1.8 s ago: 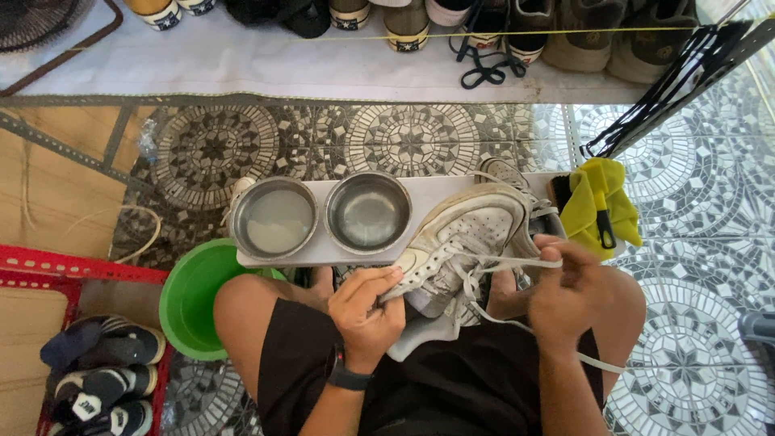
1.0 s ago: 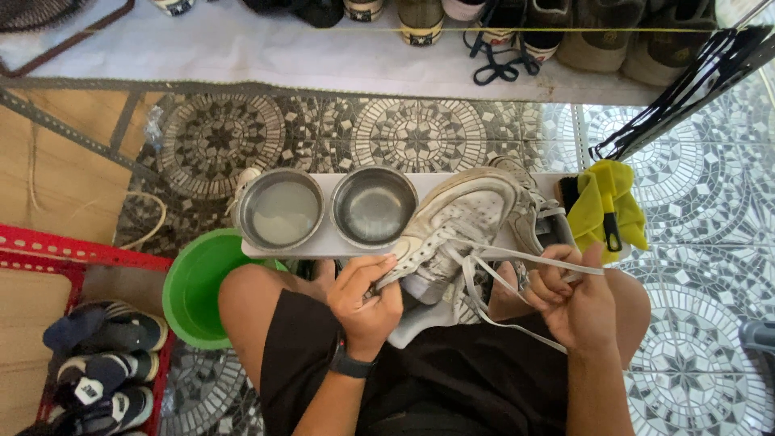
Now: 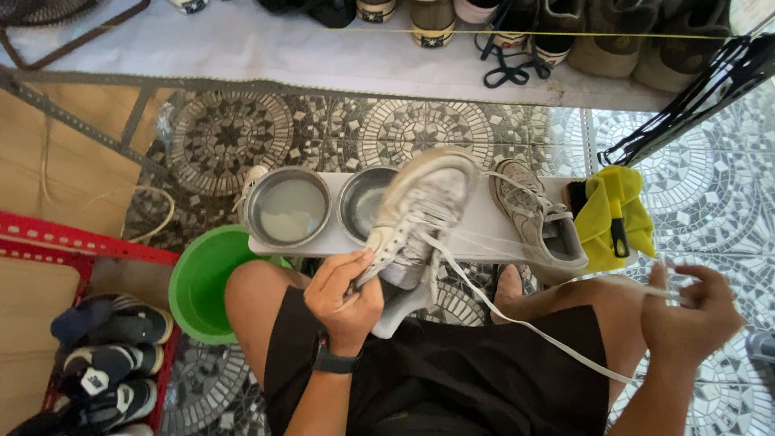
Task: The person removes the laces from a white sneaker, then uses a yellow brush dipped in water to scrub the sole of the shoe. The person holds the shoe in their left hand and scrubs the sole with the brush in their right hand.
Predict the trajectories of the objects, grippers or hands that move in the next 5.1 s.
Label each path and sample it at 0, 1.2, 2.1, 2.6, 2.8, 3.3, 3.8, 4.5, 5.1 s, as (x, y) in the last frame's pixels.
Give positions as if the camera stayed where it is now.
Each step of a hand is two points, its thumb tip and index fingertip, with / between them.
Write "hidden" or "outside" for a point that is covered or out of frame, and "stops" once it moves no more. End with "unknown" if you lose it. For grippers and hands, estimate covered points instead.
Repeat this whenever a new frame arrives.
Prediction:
white sneaker: (414, 230) (439, 252) (441, 246) (436, 245) (434, 245) (433, 250) (446, 255) (456, 271) (438, 267)
white shoelace: (509, 285) (547, 333) (482, 289) (503, 320) (487, 256) (496, 305) (487, 266) (509, 251) (490, 304)
left hand: (358, 270)/(372, 258) (391, 283)/(410, 277) (391, 269)/(404, 273) (392, 271)/(408, 272) (378, 269)/(393, 273) (391, 271)/(407, 273) (395, 285)/(413, 277) (406, 295)/(422, 296) (398, 291)/(416, 286)
right hand: (657, 264)/(674, 270) (458, 260)/(458, 253) (481, 227)/(482, 232) (452, 232)/(453, 228) (548, 200)/(546, 209) (455, 233)/(462, 238) (503, 220)/(532, 190) (647, 198)/(643, 181) (462, 264)/(458, 255)

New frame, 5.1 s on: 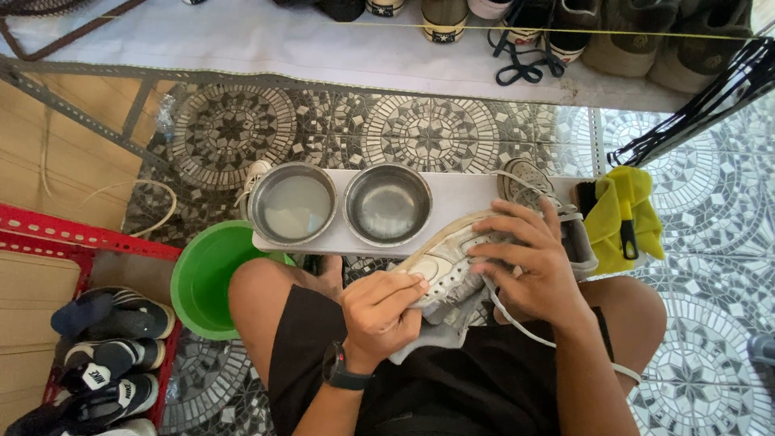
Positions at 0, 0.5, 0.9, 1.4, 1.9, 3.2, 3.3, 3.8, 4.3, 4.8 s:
white sneaker: (451, 269) (446, 250) (449, 245) (451, 253) (458, 265) (400, 270) (405, 266) (394, 292) (368, 297) (380, 296)
white shoelace: (503, 308) (513, 302) (501, 282) (485, 267) (512, 286) (439, 269) (440, 263) (452, 282) (512, 260) (513, 256)
left hand: (409, 292)/(428, 288) (398, 280)/(415, 272) (406, 277)/(418, 279) (404, 286)/(419, 281) (386, 292)/(405, 291) (345, 283)/(361, 280) (344, 285)/(361, 279) (328, 298)/(349, 298) (296, 316)/(317, 309) (325, 308)/(343, 307)
right hand: (473, 266)/(470, 256) (520, 428)/(483, 419) (476, 247)/(483, 240) (480, 255)/(476, 255) (581, 244)/(561, 248) (445, 276)/(457, 291) (443, 279)/(451, 277) (517, 290)/(492, 276) (635, 227)/(620, 227) (576, 229)/(589, 212)

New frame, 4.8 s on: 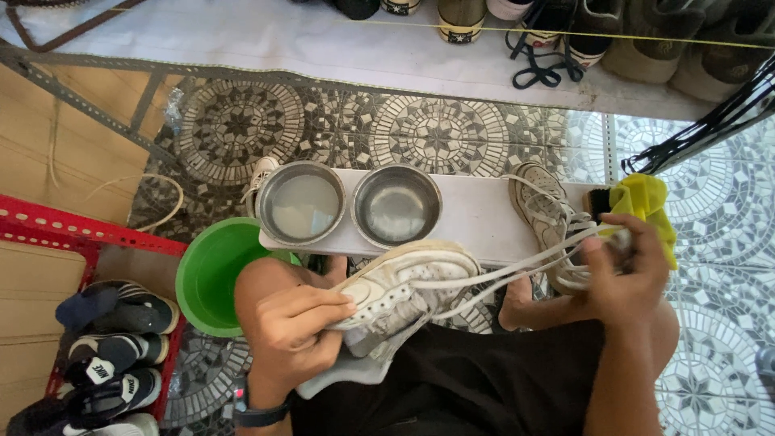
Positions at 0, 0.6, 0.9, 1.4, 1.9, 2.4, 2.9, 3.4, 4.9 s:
white sneaker: (390, 303) (414, 305) (429, 310) (424, 293) (362, 258) (377, 282) (330, 277) (406, 290) (446, 295)
white shoelace: (527, 264) (479, 282) (542, 264) (488, 287) (550, 322) (637, 249) (586, 233) (597, 243) (597, 243)
left hand: (334, 313)/(352, 313) (373, 314)/(396, 316) (369, 320)/(388, 309) (361, 307)/(382, 296) (307, 280)/(314, 273) (334, 298)/(334, 277) (360, 290)/(358, 273) (406, 293)/(402, 279) (403, 241)/(450, 243)
right hand: (592, 238)/(605, 221) (456, 272)/(451, 270) (572, 267)/(564, 268) (466, 296)/(468, 287) (607, 275)/(591, 286) (696, 223)/(706, 252) (592, 218)/(601, 224) (464, 341)/(461, 294) (429, 378)/(481, 328)

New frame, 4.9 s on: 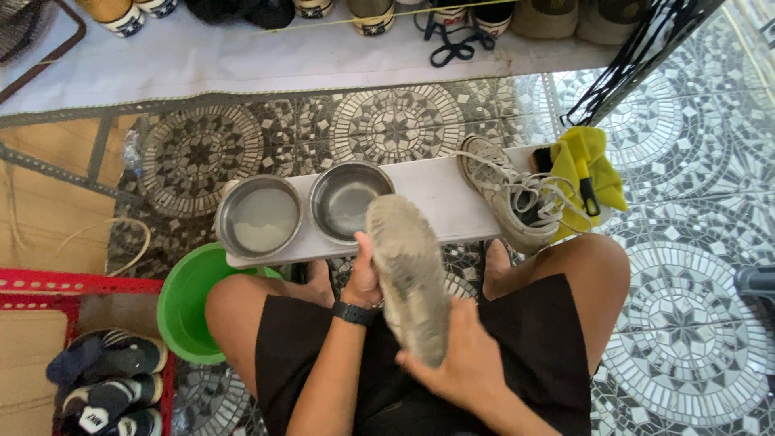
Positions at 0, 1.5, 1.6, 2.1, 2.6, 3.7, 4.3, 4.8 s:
white sneaker: (407, 279) (391, 325) (391, 325) (388, 323) (394, 322) (405, 320) (407, 318) (416, 332)
yellow brush with black grip: (585, 182) hidden hidden outside (565, 145) (340, 202) (325, 192) (330, 194)
yellow cloth: (586, 178) (709, 149) (720, 148) (655, 119) (560, 160) stops
left hand: (358, 235)/(407, 228) (352, 259)/(387, 252) (353, 259)/(388, 252) (345, 258)/(387, 251) (356, 252)/(402, 247) (363, 248)/(403, 246) (373, 244)/(412, 246) (388, 254)/(416, 254)
right hand: (400, 360)/(443, 302) outside/(774, 105) outside/(774, 97) (742, 78)/(750, 64) (567, 168)/(561, 161) (383, 208)/(380, 193) (379, 197)/(374, 185) (384, 199)/(380, 186)

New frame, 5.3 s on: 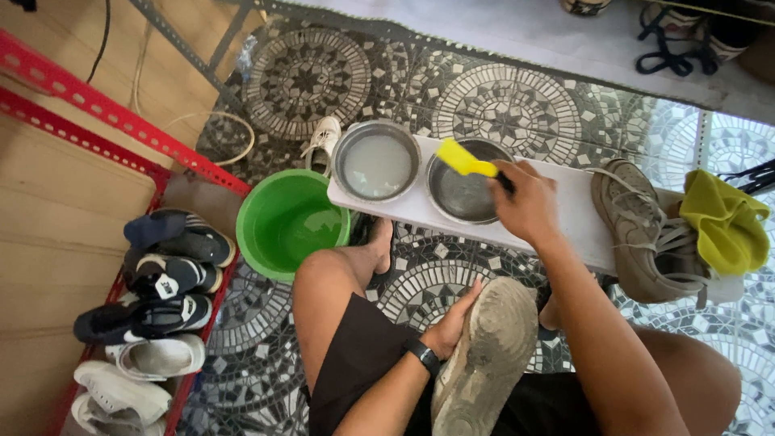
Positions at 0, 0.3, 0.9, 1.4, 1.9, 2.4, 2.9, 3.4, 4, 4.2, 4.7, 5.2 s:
white sneaker: (487, 356) (476, 354) (472, 355) (472, 356) (481, 367) (464, 376) (462, 372) (462, 377) (459, 377) (462, 375) (461, 377) (458, 368)
yellow brush with black grip: (472, 163) (396, 167) (400, 158) (453, 166) (506, 327) (505, 323) (504, 328) (498, 356) (495, 353) (511, 326) (493, 350) (522, 329)
left hand: (486, 277)/(509, 290) (466, 273)/(500, 291) (469, 274)/(502, 292) (468, 267)/(492, 282) (497, 283)/(512, 294) (474, 291)/(467, 324) (464, 293)/(457, 331) (472, 294)/(466, 333) (466, 298)/(464, 331) (460, 294)/(456, 332) (472, 298)/(458, 323) (451, 291)/(453, 316)
right hand: (491, 182)/(492, 164) (410, 174)/(412, 162) (417, 169)/(418, 154) (479, 178)/(474, 168) (496, 322)/(523, 309) (496, 315)/(524, 305) (499, 316)/(520, 309) (488, 343)/(511, 329) (487, 340)/(511, 329) (504, 312)/(531, 310) (486, 338)/(508, 332) (532, 324)/(553, 343)

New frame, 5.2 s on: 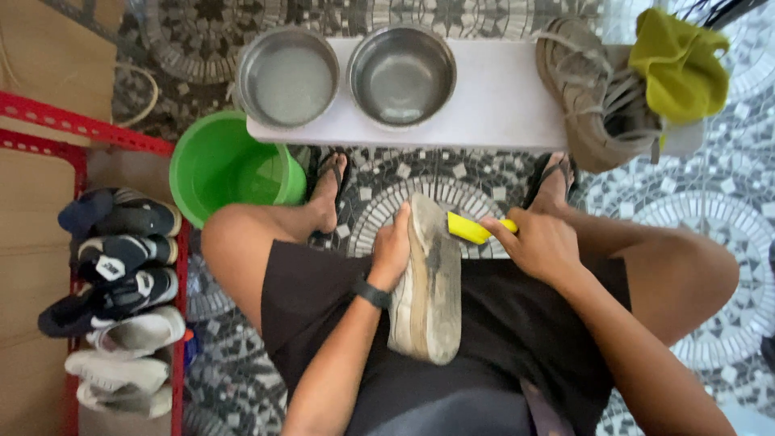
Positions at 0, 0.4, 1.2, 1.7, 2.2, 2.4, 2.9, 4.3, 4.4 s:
white sneaker: (426, 281) (427, 287) (426, 286) (425, 271) (431, 226) (447, 183) (438, 194) (424, 212) (417, 209)
yellow brush with black grip: (480, 229) (456, 259) (449, 257) (473, 275) (503, 240) (528, 216) (518, 235) (517, 119) (532, 98)
left hand: (405, 208)/(415, 232) (416, 209)/(413, 248) (413, 209)/(421, 242) (396, 249)/(420, 235) (383, 187)/(413, 164) (397, 168)/(393, 187) (416, 217)/(464, 214) (399, 189)/(432, 200) (389, 183)/(427, 194)
right hand: (487, 222)/(513, 236) (469, 288)/(467, 265) (466, 282)/(460, 263) (492, 295)/(478, 274) (499, 286)/(505, 244) (453, 280)/(530, 221) (448, 276)/(517, 243) (549, 113)/(538, 134) (556, 116)/(547, 118)

